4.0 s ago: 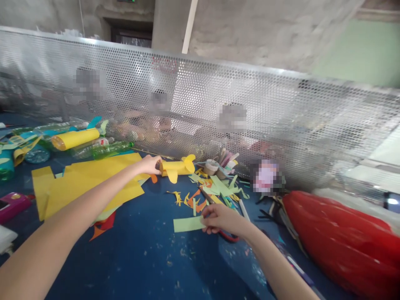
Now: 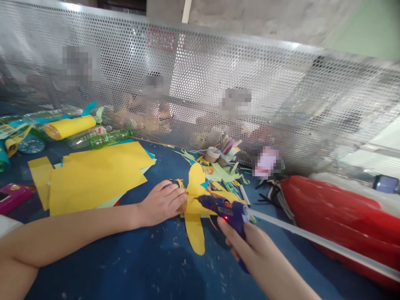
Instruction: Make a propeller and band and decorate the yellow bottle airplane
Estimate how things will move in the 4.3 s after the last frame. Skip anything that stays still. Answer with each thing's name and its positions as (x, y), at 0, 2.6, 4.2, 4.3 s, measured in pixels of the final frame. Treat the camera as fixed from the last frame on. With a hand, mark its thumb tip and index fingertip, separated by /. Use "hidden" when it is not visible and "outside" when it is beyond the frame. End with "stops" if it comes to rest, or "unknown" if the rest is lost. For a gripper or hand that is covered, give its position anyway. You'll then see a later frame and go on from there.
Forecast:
yellow bottle airplane: (199, 203) (201, 203) (194, 172) (194, 172)
left hand: (184, 207)/(187, 196) (184, 207)/(186, 196) (175, 182)/(173, 168) (174, 181)/(172, 168)
right hand: (219, 218)/(226, 239) (231, 222)/(244, 251) unknown

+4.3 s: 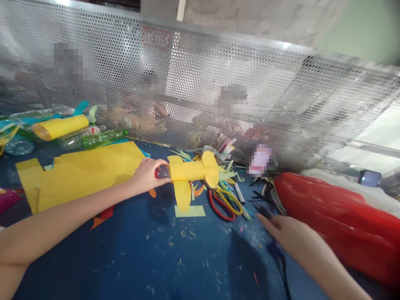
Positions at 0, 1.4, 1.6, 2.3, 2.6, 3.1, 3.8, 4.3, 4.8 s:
yellow bottle airplane: (189, 171) (189, 188) (189, 188) (189, 189) (189, 189) (189, 189) (188, 188) (188, 185) (188, 184)
light green paper strip: (190, 212) (190, 183) (189, 183) (190, 183) (190, 184) (190, 184) (188, 182) (187, 178) (188, 178)
left hand: (170, 180)/(167, 167) (173, 193)/(174, 181) (173, 193)/(175, 181) (172, 193)/(176, 181) (172, 193)/(177, 184) (173, 193)/(177, 183) (172, 193)/(176, 182) (180, 182)/(176, 180) (180, 179)/(182, 176)
right hand: (244, 211)/(256, 226) (200, 178)/(202, 176) (199, 177)/(203, 176) (199, 179)/(202, 178) (199, 179)/(203, 179) (201, 181)/(202, 183) (198, 180)/(195, 180) (196, 179)/(194, 178) (197, 178)/(192, 175)

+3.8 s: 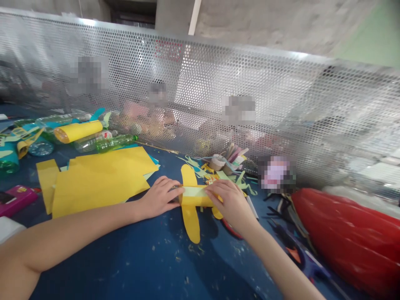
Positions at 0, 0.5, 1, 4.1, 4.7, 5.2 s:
blue hot glue gun: (302, 254) (302, 254) (302, 254) (257, 229) (228, 217) (219, 212)
left hand: (180, 203)/(185, 191) (189, 192)/(184, 189) (189, 188)/(190, 185) (186, 189)/(186, 189) (185, 185)/(184, 187) (185, 184)/(183, 188)
right hand: (207, 191)/(204, 191) (206, 190)/(203, 188) (207, 189)/(202, 184) (231, 232)/(227, 223) (216, 216)/(209, 226) unknown

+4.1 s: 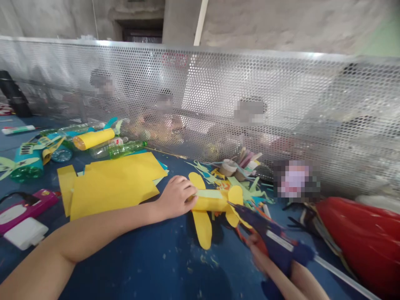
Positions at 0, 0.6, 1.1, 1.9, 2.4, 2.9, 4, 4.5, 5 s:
blue hot glue gun: (276, 242) (241, 227) (232, 221) (219, 213) (220, 213) (234, 214) (267, 222) (306, 256) (348, 291)
right hand: (247, 244)/(242, 234) (229, 225)/(222, 236) unknown

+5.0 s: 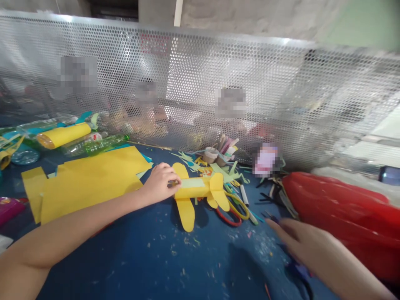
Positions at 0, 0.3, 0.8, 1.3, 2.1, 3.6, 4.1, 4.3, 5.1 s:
yellow bottle airplane: (192, 189) (191, 190) (191, 189) (190, 189) (189, 190) (180, 175) (180, 175) (181, 176) (184, 177)
red and yellow scissors: (230, 208) (230, 208) (230, 208) (230, 208) hidden (226, 205) (255, 203) (264, 200) hidden
left hand: (180, 183)/(179, 186) (181, 185)/(180, 187) (180, 185)/(180, 186) (175, 184)/(180, 183) (178, 187)/(177, 183) (157, 173)/(159, 169) (162, 174)/(163, 169) (163, 175)/(164, 169) (165, 175)/(167, 168)
right hand: (266, 219)/(274, 231) (204, 181)/(200, 182) (202, 184)/(199, 183) (198, 184)/(197, 181) (195, 185)/(193, 183) (224, 196)/(226, 199) (255, 205)/(263, 209) (264, 200)/(277, 208) (241, 195)/(242, 198)

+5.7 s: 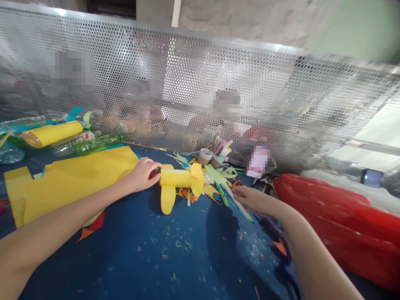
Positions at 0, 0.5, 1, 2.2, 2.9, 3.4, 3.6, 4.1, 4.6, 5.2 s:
white marker pen: hidden hidden hidden (222, 184) (187, 204) (193, 198) (194, 201) (194, 200) (192, 203) (190, 198)
left hand: (158, 174)/(162, 169) (159, 174)/(164, 167) (160, 179)/(166, 169) (159, 183)/(168, 174) (166, 191)/(172, 182) (177, 200)/(181, 192) (181, 207)/(181, 207) (182, 208)/(188, 210) (183, 209)/(185, 214) (182, 206)/(184, 212)
right hand: (234, 194)/(232, 197) (225, 199)/(227, 200) (231, 187)/(231, 192) (234, 179)/(238, 182) (182, 207)/(177, 209) (187, 191)/(188, 195) (180, 193)/(187, 200) (181, 191)/(190, 201) (180, 197)/(187, 204) (177, 194)/(185, 204)

